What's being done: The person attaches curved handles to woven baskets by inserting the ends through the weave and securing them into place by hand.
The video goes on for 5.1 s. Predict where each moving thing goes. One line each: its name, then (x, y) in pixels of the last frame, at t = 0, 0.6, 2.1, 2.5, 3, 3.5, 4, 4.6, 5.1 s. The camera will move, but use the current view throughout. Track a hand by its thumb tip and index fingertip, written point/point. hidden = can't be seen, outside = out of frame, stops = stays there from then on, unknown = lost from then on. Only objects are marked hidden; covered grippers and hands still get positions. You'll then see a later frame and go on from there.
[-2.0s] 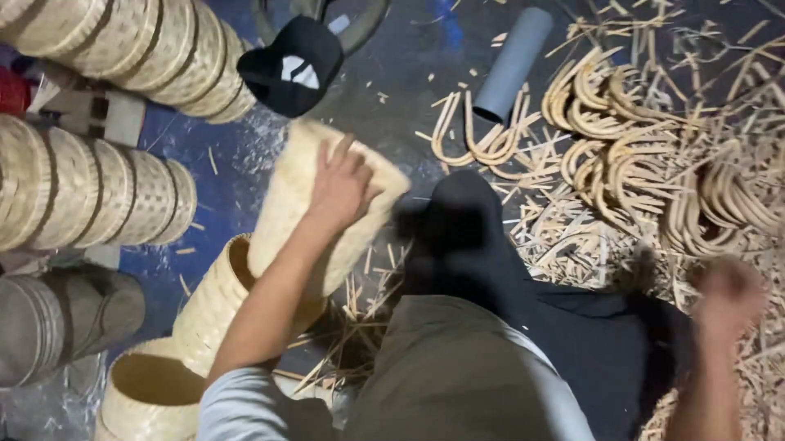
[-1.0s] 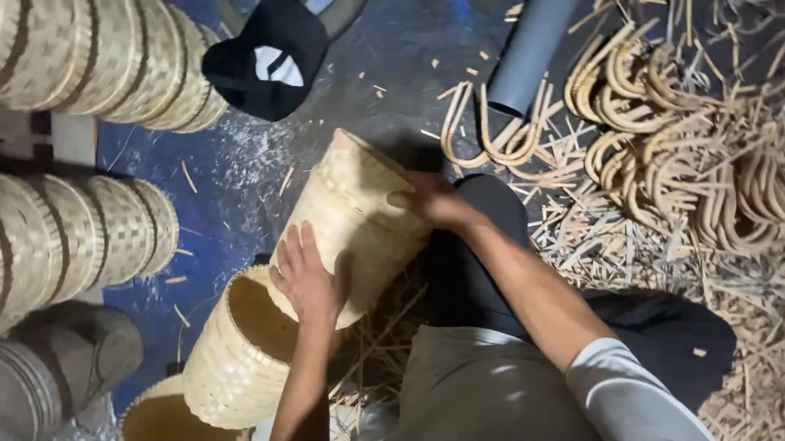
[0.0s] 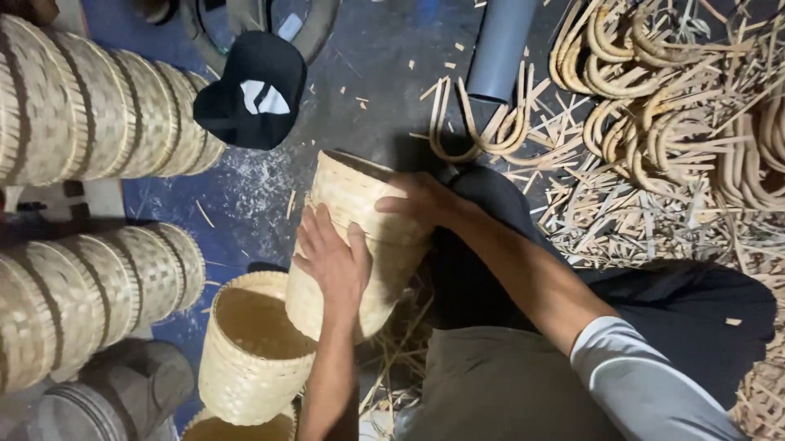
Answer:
woven bamboo basket: (365, 200) (371, 202) (259, 173) (385, 107) (489, 184) (485, 211) (508, 200) (524, 355) (473, 217)
woven bamboo basket: (347, 276) (340, 298) (355, 285) stops
curved rattan handle: (497, 137) (497, 137) (500, 157) (543, 232) (675, 176) (616, 178) (630, 198) outside outside
left hand: (356, 228)/(321, 207) (361, 238)/(311, 211) (190, 269)/(175, 263) (252, 161)/(267, 134) (347, 146)/(366, 142) (387, 223)/(383, 194) (416, 227)/(410, 211) (490, 302)/(481, 260) (429, 134)/(426, 120)
right hand: (384, 213)/(373, 196) (378, 210)/(386, 193) (532, 182)/(531, 165) (540, 252)/(556, 245) (636, 212)/(682, 150) (590, 213)/(597, 188) (614, 212)/(609, 201) outside outside

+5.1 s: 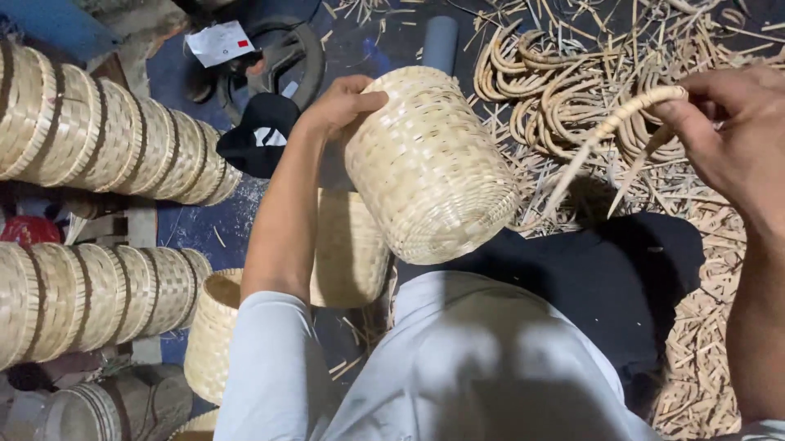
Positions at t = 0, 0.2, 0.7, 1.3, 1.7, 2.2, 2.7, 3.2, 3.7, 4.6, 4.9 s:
woven bamboo basket: (429, 165) (429, 163) (479, 208) (487, 224) (486, 223) (484, 217) (463, 218) (460, 226) (466, 222) (508, 223) (507, 228)
curved rattan handle: (638, 110) (637, 92) (548, 114) (505, 130) (503, 131) (499, 122) (501, 74) (498, 113) (520, 134) (511, 129) (513, 139)
left hand: (385, 97)/(386, 95) (386, 94)/(389, 93) (461, 148)/(456, 111) (468, 177)/(462, 124) (467, 181)/(463, 126) (465, 184)/(460, 116) (463, 187)/(458, 120) (469, 189)/(466, 131) (490, 167)/(492, 118) (487, 121)/(498, 114) (488, 126)/(499, 122)
right hand: (667, 104)/(680, 88) (667, 102)/(679, 84) (561, 107)/(561, 89) (507, 132)/(493, 114) (504, 134)/(493, 118) (507, 122)/(498, 108) (515, 63)/(509, 51) (515, 106)/(499, 93) (528, 138)/(516, 124) (533, 218)/(546, 111) (520, 229)/(556, 112)

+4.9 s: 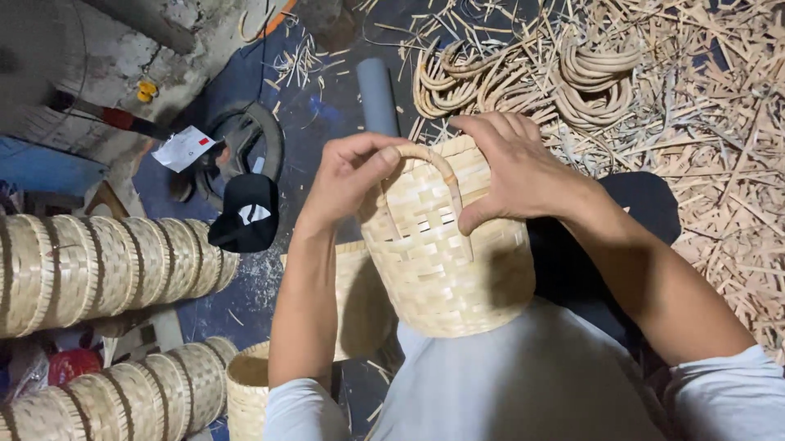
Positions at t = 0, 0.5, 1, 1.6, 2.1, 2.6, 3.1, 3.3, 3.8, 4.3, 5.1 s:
woven bamboo basket: (448, 239) (447, 242) (452, 243) (464, 249) (467, 241) (470, 237) (454, 232) (459, 211) (502, 201) (518, 209) (518, 203)
curved rattan handle: (424, 157) (425, 150) (416, 146) (404, 160) (424, 152) (429, 159) (411, 143) (384, 156) (414, 234) (445, 228) (432, 194)
left hand: (394, 155)/(406, 146) (392, 150)/(408, 146) (382, 131)/(401, 155) (373, 150)/(422, 150) (398, 135)/(430, 143) (397, 142)/(436, 143) (383, 130)/(410, 132) (342, 150)/(370, 148) (396, 251)/(395, 222) (437, 237)/(430, 237) (458, 273)/(464, 240)
right hand: (463, 235)/(456, 119) (473, 221)/(451, 122) (424, 157)/(440, 143) (412, 164)/(428, 148) (438, 159)/(450, 144) (435, 167)/(459, 152) (427, 156)/(451, 144) (552, 155)/(548, 114) (584, 174)/(570, 125) (591, 184)/(564, 143) (586, 147)/(557, 122)

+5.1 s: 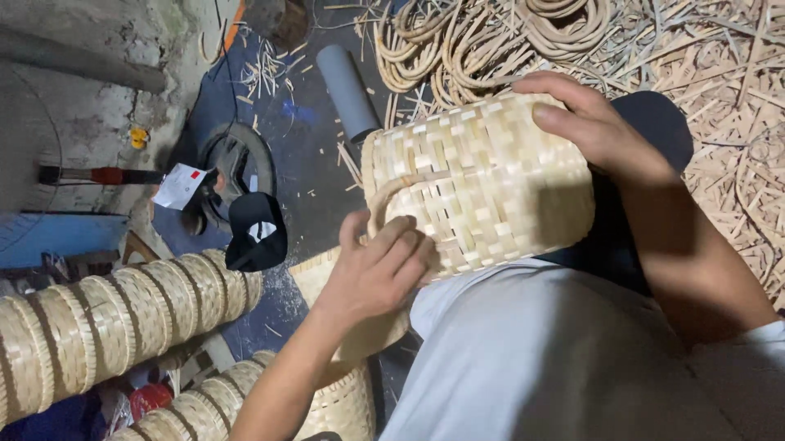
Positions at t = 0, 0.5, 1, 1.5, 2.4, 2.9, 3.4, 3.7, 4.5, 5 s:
woven bamboo basket: (478, 184) (508, 193) (508, 198) (508, 193) (496, 197) (497, 198) (494, 200) (488, 189) (437, 212) (292, 212)
curved rattan handle: (390, 196) (405, 190) (408, 198) (413, 210) (410, 227) (419, 226) (405, 240) (420, 233) (373, 288) (305, 290)
left hand: (438, 268)/(432, 236) (448, 263)/(444, 235) (447, 267)/(439, 250) (459, 271)/(449, 257) (433, 235)/(388, 215) (425, 225)/(415, 238) (423, 258)/(392, 238) (421, 251)/(411, 233) (335, 203)/(354, 191) (221, 268)/(214, 246)
right hand: (532, 108)/(504, 83) (597, 142)/(567, 97) (593, 139)/(556, 110) (593, 141)/(553, 112) (587, 174)/(571, 125) (581, 180)/(570, 132) (577, 179)/(564, 130) (575, 156)/(563, 117) (507, 189)/(486, 136) (483, 202)/(484, 199)

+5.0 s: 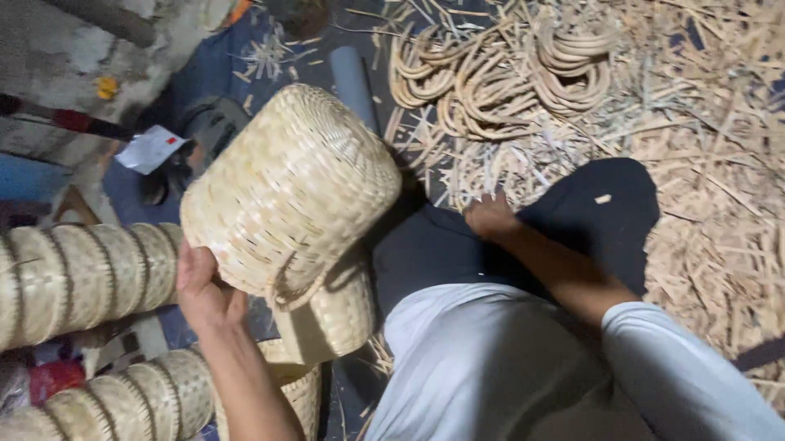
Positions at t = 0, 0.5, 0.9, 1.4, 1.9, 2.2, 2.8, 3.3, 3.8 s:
woven bamboo basket: (292, 196) (322, 204) (365, 198) (376, 194) (378, 200) (376, 204) (422, 222) (504, 253) (518, 239)
curved rattan handle: (292, 282) (304, 299) (325, 273) hidden hidden hidden hidden hidden hidden
curved rattan handle: hidden (470, 179) (458, 129) (446, 161) (447, 190) (454, 194) (594, 160) (535, 147) (544, 129)
left hand: (205, 243)/(199, 218) (223, 258)/(226, 220) (266, 228)/(254, 195) (299, 218)/(281, 190) (300, 159)/(303, 166) (310, 154)/(306, 167) (372, 157)/(357, 158) (483, 177)/(473, 159) (495, 188)/(481, 145)
right hand: (476, 220)/(477, 217) (469, 205)/(451, 188) (441, 187)/(439, 115) (442, 245)/(435, 163) (444, 266)/(438, 202) (450, 274)/(446, 206) (607, 152)/(586, 120) (542, 151)/(528, 128) (538, 134)/(525, 116)

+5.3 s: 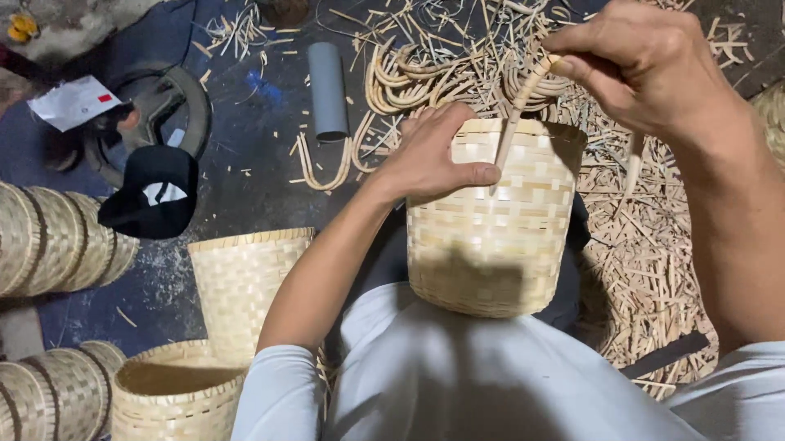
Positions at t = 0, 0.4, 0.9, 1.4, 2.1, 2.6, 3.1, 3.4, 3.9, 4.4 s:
woven bamboo basket: (491, 218) (490, 222) (481, 226) (486, 209) (480, 217) (477, 219) (481, 222) (489, 225) (479, 233) (480, 226)
curved rattan handle: (549, 67) (530, 119) (508, 137) (506, 118) (491, 131) (486, 130) (503, 126) (504, 124) (479, 132) (493, 121)
left hand: (499, 181)/(474, 118) (488, 143)/(481, 126) (499, 145)/(495, 111) (468, 114)/(474, 117) (469, 122)/(477, 118) (471, 121)/(478, 111) (471, 116)/(479, 121) (474, 117)/(473, 136) (443, 140)/(459, 138) (471, 143)/(470, 118)
right hand: (559, 67)/(558, 43) (538, 117)/(532, 103) (522, 136)/(514, 121) (545, 180)/(530, 94) (509, 207)/(526, 124) (509, 202)/(522, 134) (543, 171)/(527, 116) (502, 141)/(530, 128) (479, 138)/(494, 124) (495, 129)/(513, 121)

